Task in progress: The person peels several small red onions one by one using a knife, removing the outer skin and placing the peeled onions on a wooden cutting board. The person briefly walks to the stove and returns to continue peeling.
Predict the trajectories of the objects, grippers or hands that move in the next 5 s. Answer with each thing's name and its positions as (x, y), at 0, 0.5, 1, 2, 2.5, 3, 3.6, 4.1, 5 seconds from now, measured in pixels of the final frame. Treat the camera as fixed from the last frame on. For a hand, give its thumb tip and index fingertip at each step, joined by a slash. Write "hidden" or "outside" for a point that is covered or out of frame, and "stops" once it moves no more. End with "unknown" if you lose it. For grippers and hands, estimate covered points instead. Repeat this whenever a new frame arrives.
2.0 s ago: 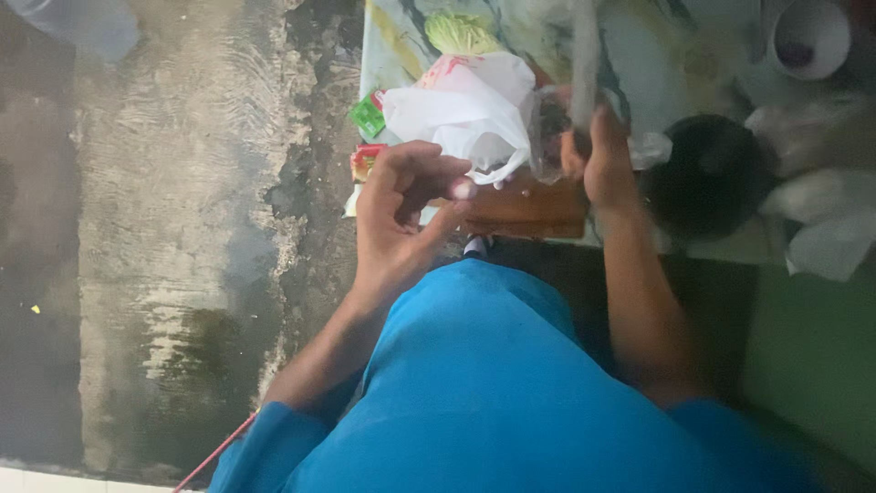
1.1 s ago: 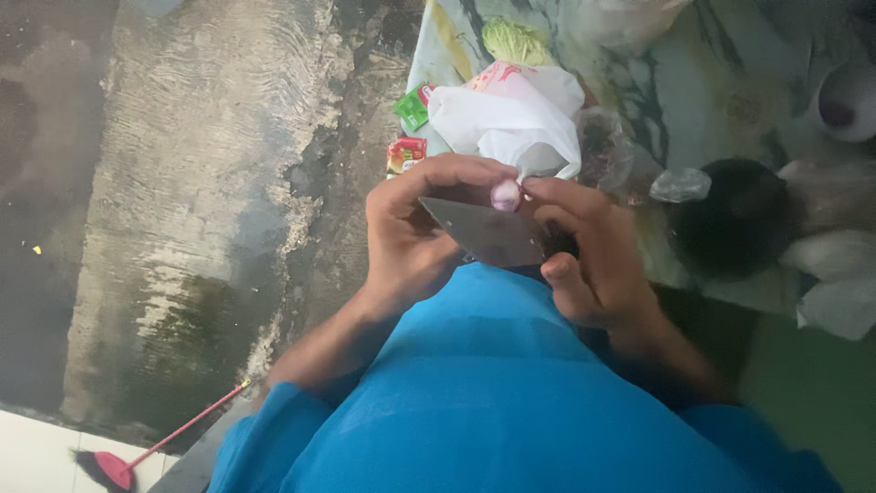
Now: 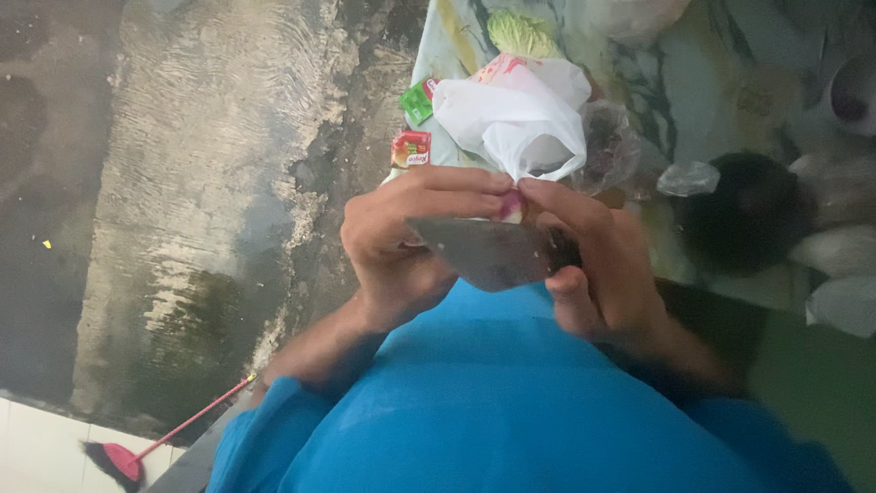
kitchen knife with dark handle: (495, 252) (491, 202) (459, 140) outside hidden (579, 84) (547, 161) (595, 131) (570, 231)
small red onion: (511, 207) (501, 137) (465, 79) outside outside (451, 170) (432, 243) (435, 208) (474, 219)
left hand: (504, 226)/(495, 200) (491, 166)/(481, 121) (443, 129)/(400, 96) (414, 14)/outside (524, 37)/outside (434, 182)/(461, 150) (407, 248)/(439, 220) (421, 218)/(437, 187) (495, 241)/(495, 230)
right hand: (561, 278)/(534, 183) (571, 240)/(534, 111) (535, 187)/(494, 79) outside unknown

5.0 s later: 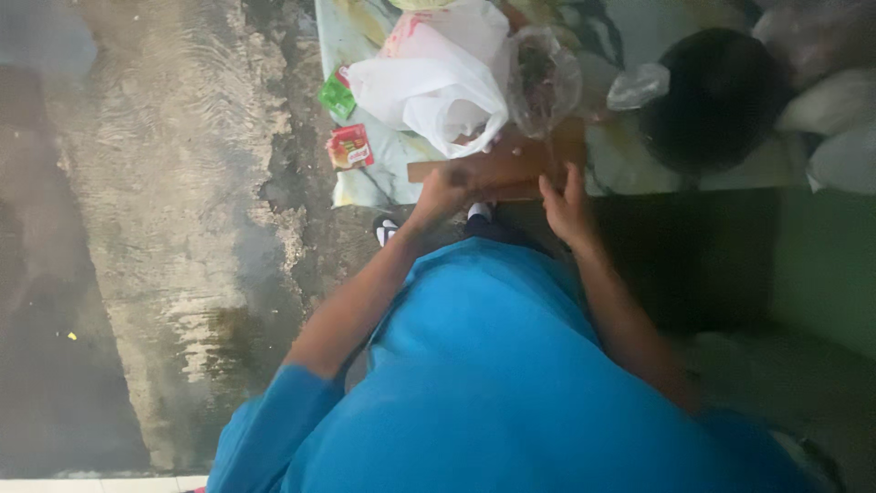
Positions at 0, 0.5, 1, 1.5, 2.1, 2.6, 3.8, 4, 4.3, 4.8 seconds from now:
kitchen knife with dark handle: (553, 157) (585, 156) (613, 157) (627, 146) (645, 118) (661, 81) (169, 307) (139, 249) (118, 260) (142, 317)
small red onion: hidden hidden hidden hidden hidden (617, 123) (131, 314) (104, 297) (52, 295) (84, 311)
left hand: (483, 192)/(481, 181) (514, 135)/(507, 113) (562, 135)/(554, 103) (544, 131)/(539, 120) (588, 96)/(597, 63) (622, 126)/(628, 102) (158, 316)/(88, 305) (121, 306)/(81, 292) (71, 312)/(35, 285) (105, 328)/(78, 308)
right hand: (539, 180)/(562, 162) (565, 185)/(589, 160) (595, 180)/(611, 158) (612, 173)/(627, 149) (630, 148)/(652, 121) (658, 117)/(654, 85) (199, 349)/(184, 251) (171, 324)/(179, 233) (133, 333)/(150, 229) (170, 349)/(161, 261)

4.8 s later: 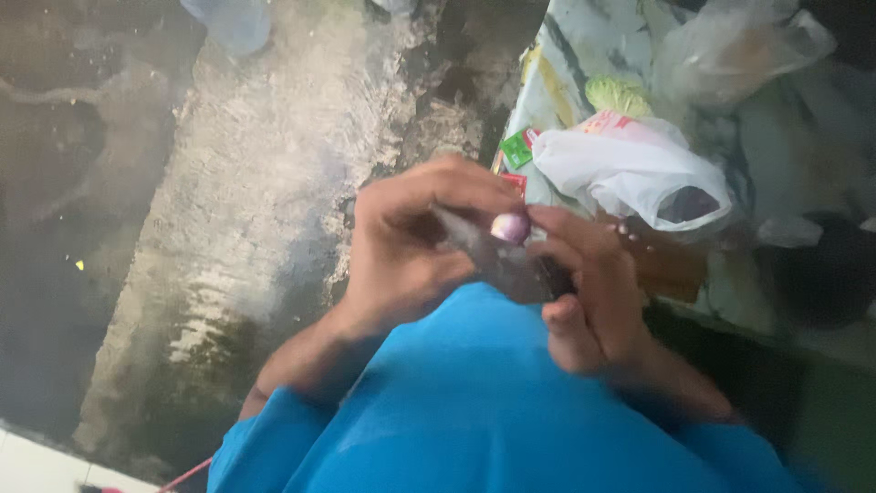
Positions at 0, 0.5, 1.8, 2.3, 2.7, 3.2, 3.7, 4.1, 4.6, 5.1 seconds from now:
kitchen knife with dark handle: (504, 260) (517, 276) (583, 252) (516, 284) (533, 224) (505, 276) (510, 242) (533, 250) (625, 258) (728, 225)
small red onion: (511, 227) (521, 243) (525, 268) (527, 258) (507, 259) (506, 253) (499, 267) (498, 258) (535, 259) (627, 277)
left hand: (516, 254)/(510, 221) (518, 272)/(518, 232) (524, 298)/(506, 220) (524, 274)/(483, 205) (508, 276)/(466, 204) (493, 276)/(460, 201) (498, 278)/(462, 222) (496, 275)/(463, 220) (536, 275)/(530, 225) (628, 285)/(631, 262)
right hand: (553, 304)/(551, 211) (568, 323)/(556, 235) (606, 334)/(573, 250) (568, 329)/(559, 256) (578, 297)/(552, 238) (567, 326)/(557, 240) (555, 308)/(532, 247) (563, 299)/(540, 240) (631, 276)/(618, 229) (725, 268)/(699, 285)

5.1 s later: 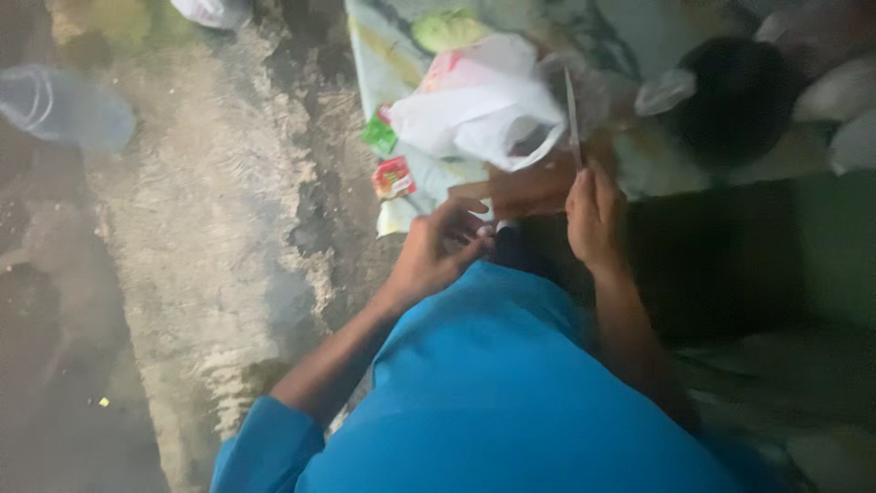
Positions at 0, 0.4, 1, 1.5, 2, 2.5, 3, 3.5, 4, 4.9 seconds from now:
kitchen knife with dark handle: (574, 126) (627, 31) outside outside (647, 51) (595, 43) (623, 49) (572, 41) (599, 14) (585, 52)
small red onion: (485, 231) (558, 165) (572, 114) (587, 52) (629, 30) (611, 37) (591, 45) (592, 45) (593, 45) (597, 62)
left hand: (487, 239)/(484, 214) (562, 169)/(554, 157) (577, 120)/(567, 91) (593, 66)/(575, 30) (627, 45)/outside (609, 66)/(569, 10) (591, 73)/(555, 17) (586, 61)/(546, 7) (589, 73)/(553, 24) (594, 84)/(556, 40)
right hand: (587, 171)/(574, 195) (642, 66)/(621, 86) (633, 38)/(622, 41) (640, 26)/(633, 19) (723, 67)/(693, 3) (662, 72)/(636, 24) (655, 86)/(619, 35) (650, 78)/(621, 32) (674, 68)/(623, 38) (654, 99)/(622, 52)

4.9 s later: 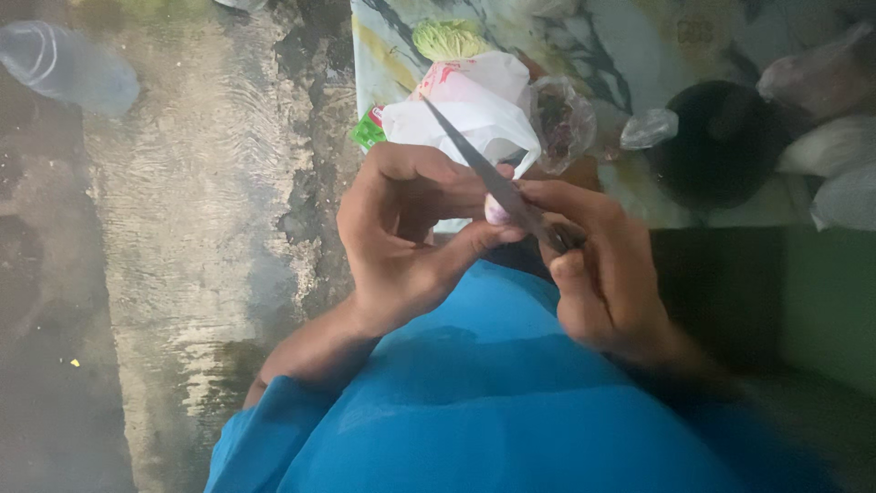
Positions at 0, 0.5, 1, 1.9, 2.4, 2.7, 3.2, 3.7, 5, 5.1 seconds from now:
kitchen knife with dark handle: (498, 185) (532, 153) (553, 176) (567, 150) (580, 115) (589, 105) (607, 100) (593, 49) outside outside
small red onion: (498, 208) (495, 199) (496, 200) (505, 192) (464, 198) (484, 187) (518, 160) (450, 189) outside outside
left hand: (496, 227)/(455, 183) (492, 217)/(452, 180) (493, 218)/(458, 177) (497, 214)/(470, 158) (463, 211)/(455, 175) (484, 201)/(474, 162) (520, 168)/(505, 138) (458, 197)/(435, 171) outside outside
right hand: (559, 248)/(537, 189) (578, 243)/(547, 187) (585, 252)/(564, 174) (595, 224)/(564, 170) (581, 140)/(587, 120) (598, 119)/(582, 129) (584, 127)/(579, 119) (569, 112)/(569, 84) outside outside

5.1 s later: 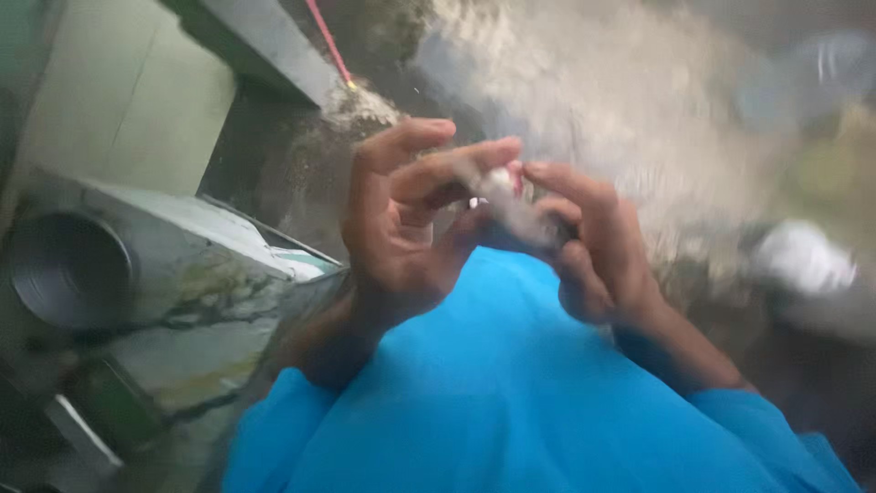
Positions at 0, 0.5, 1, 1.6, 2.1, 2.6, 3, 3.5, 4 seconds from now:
kitchen knife with dark handle: (509, 208) outside outside outside outside outside outside outside outside
small red onion: (504, 182) outside outside outside outside outside outside hidden hidden
left hand: (491, 222)/(441, 144) outside outside outside outside outside outside outside outside
right hand: (569, 252)/(541, 176) outside outside outside outside outside outside outside outside

